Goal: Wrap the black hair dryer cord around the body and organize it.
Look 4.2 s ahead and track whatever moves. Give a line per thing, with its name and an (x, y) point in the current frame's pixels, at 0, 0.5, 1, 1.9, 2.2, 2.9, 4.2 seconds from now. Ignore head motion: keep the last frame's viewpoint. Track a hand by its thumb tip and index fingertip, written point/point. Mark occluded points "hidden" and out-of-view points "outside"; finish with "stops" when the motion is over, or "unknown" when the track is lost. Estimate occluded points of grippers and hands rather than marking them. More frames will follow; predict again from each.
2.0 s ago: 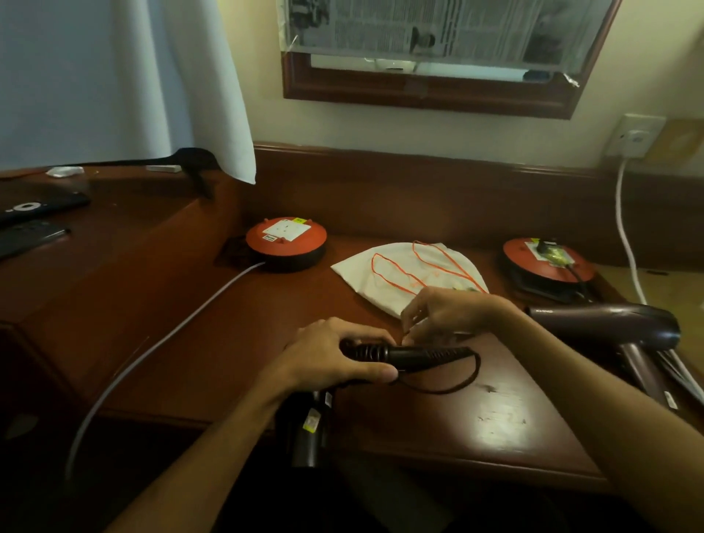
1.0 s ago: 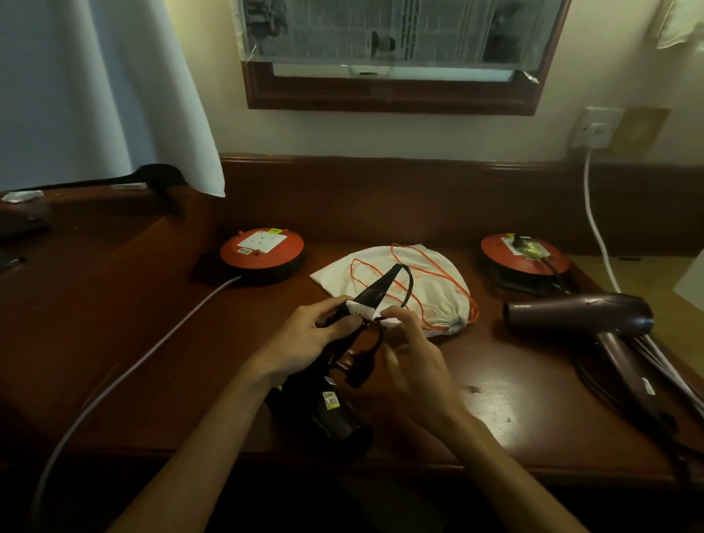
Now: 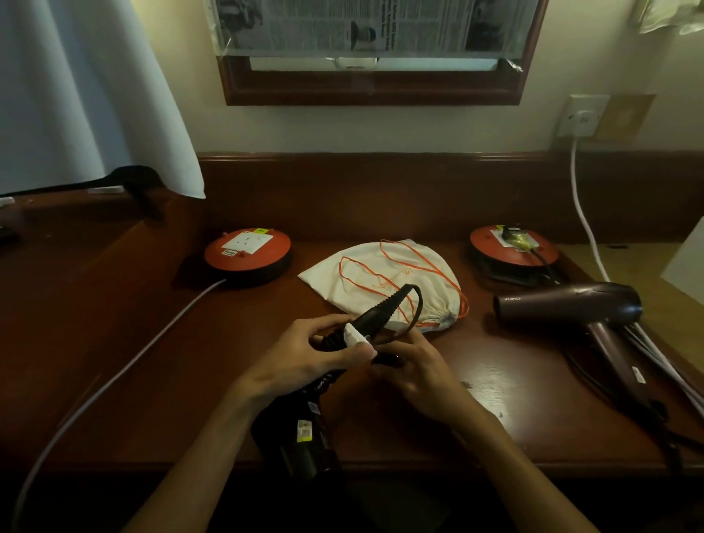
black hair dryer: (305, 396) (317, 406) (316, 396) (322, 395) (326, 394) (322, 395) (305, 356)
left hand: (369, 349)/(366, 319) (394, 371)/(376, 333) (378, 337)/(365, 318) (387, 332)/(364, 317) (385, 333)/(365, 314) (378, 326)/(361, 317) (303, 347)/(301, 308)
right hand: (376, 366)/(366, 351) (399, 341)/(393, 330) (417, 324)/(410, 304) (397, 310)/(411, 298) (402, 310)/(413, 301) (398, 307)/(409, 294) (345, 361)/(346, 351)

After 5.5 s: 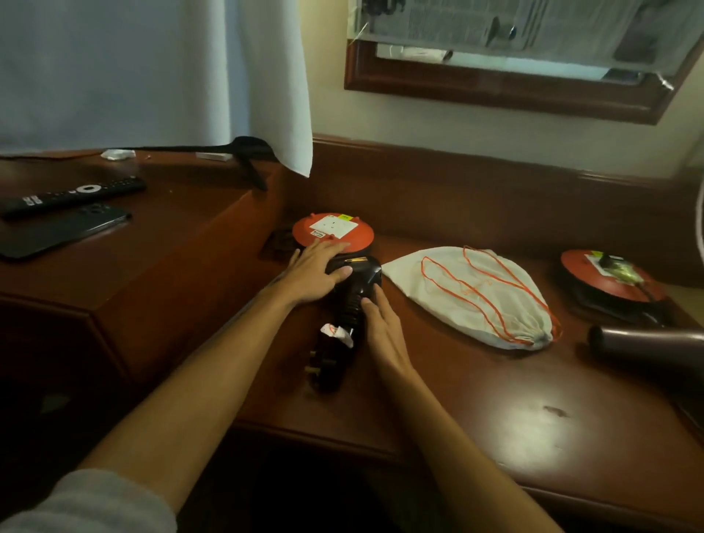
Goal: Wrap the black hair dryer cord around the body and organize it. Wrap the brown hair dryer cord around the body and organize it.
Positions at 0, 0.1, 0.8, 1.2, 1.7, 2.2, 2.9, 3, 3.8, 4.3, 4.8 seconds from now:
black hair dryer: (351, 299) (352, 303) (324, 299) stops
brown hair dryer: (671, 352) (671, 352) (671, 352) (671, 352) (671, 352) (671, 352) (671, 352) (671, 352) (662, 350) outside (565, 342)
left hand: (348, 267)/(347, 245) (371, 269)/(368, 251) (638, 301)/(626, 293) (632, 276)/(614, 252) (617, 285)/(598, 256) (617, 284)/(597, 256) (618, 286)/(597, 258) (610, 275)/(596, 248) (637, 351)/(632, 331) (643, 360)/(639, 336) (666, 369)/(651, 325)
right hand: (364, 297)/(373, 280) (403, 305)/(407, 291) outside/(702, 293) (650, 279)/(647, 262) (630, 272)/(620, 260) (622, 250)/(621, 258) (645, 246)/(650, 262) (640, 255)/(644, 262) (688, 342)/(695, 320) outside (672, 372)/(697, 344)

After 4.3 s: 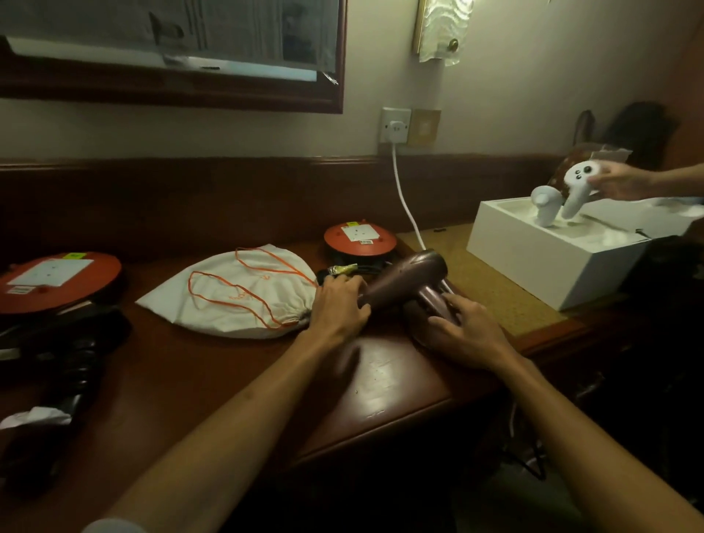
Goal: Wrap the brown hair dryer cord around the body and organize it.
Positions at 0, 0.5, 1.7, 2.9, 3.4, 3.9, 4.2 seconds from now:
brown hair dryer: (416, 280) (297, 316) (244, 352) (246, 366) (266, 369) (256, 380) (263, 378)
left hand: (368, 303)/(364, 285) (355, 310)/(346, 278) (266, 315)/(245, 301) (265, 336)/(264, 306) (291, 367)/(279, 297) (300, 374)/(309, 320) (299, 377)/(304, 330)
right hand: (429, 320)/(437, 296) (347, 314)/(361, 285) (267, 365)/(259, 370) (337, 402)/(337, 415) (314, 297)/(331, 296) (308, 312)/(305, 325) (320, 284)/(351, 277)

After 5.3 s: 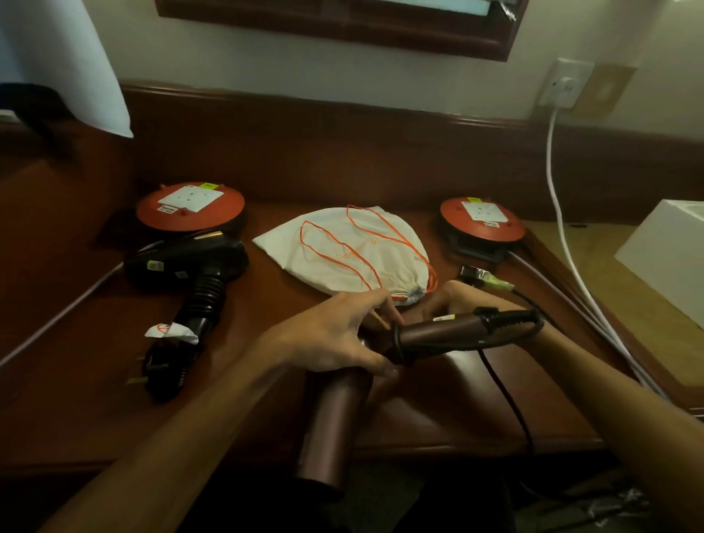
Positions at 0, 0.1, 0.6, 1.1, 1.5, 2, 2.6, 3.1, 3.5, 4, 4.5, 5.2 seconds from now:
brown hair dryer: (354, 363) (351, 364) (355, 372) (349, 375) (355, 380) (349, 376) (349, 388) (352, 394) (354, 384) (346, 383) stops
left hand: (396, 372)/(398, 324) (396, 378)/(401, 327) (408, 384)/(428, 344) (407, 386)/(429, 337) (417, 396)/(428, 351) (399, 386)/(411, 336) (425, 402)/(420, 357) (435, 410)/(428, 332) (436, 374)/(431, 328) (423, 373)/(417, 327) (422, 358)/(415, 323) (417, 364)/(414, 331)
right hand: (426, 339)/(421, 337) (423, 331)/(425, 333) (424, 331)/(430, 344) (448, 316)/(476, 330) (429, 355)/(435, 380) (433, 400)/(419, 415) (429, 355)/(443, 355) (432, 337)/(421, 341) (422, 342)/(427, 365) (431, 396)/(424, 361) (415, 399)/(413, 361) (433, 411)/(428, 426)

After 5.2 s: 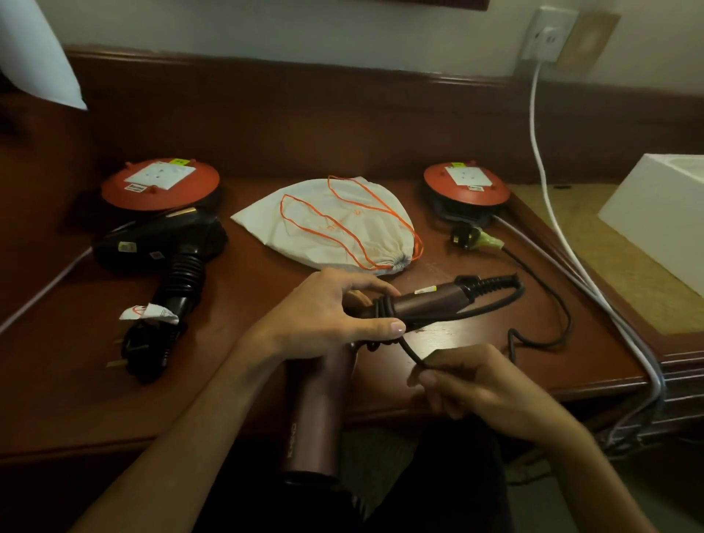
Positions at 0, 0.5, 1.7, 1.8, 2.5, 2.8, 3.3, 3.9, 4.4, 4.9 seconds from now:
brown hair dryer: (330, 349) (339, 358) (335, 355) (334, 355) (328, 350) (332, 354) (342, 349) (337, 343) (321, 333) (318, 335)
left hand: (403, 326)/(399, 295) (424, 365)/(414, 302) (414, 332)/(421, 297) (416, 328)/(422, 300) (394, 326)/(400, 294) (416, 363)/(411, 316) (433, 338)/(421, 284) (422, 313)/(411, 281) (384, 282)/(384, 264) (385, 276)/(380, 262)
right hand: (421, 372)/(417, 387) (414, 330)/(417, 326) (437, 353)/(406, 319) (442, 355)/(409, 320) (417, 341)/(421, 338) (420, 325)/(429, 328) (422, 305)/(425, 322) (430, 279)/(433, 281) (411, 303)/(396, 302) (387, 321)/(377, 309)

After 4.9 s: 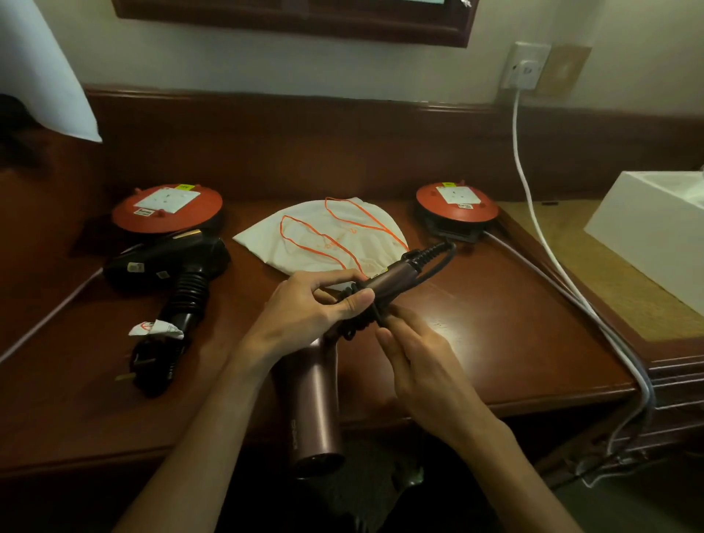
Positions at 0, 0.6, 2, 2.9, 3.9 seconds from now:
brown hair dryer: (316, 346) (302, 334) (316, 350) (319, 360) (317, 376)
left hand: (377, 289)/(373, 277) (345, 292)/(356, 282) (383, 295)/(380, 279) (404, 314)/(384, 294) (415, 356)/(390, 320)
right hand: (380, 332)/(371, 321) (440, 341)/(448, 375) (415, 310)/(380, 304) (421, 360)/(399, 354) (395, 316)/(399, 331)

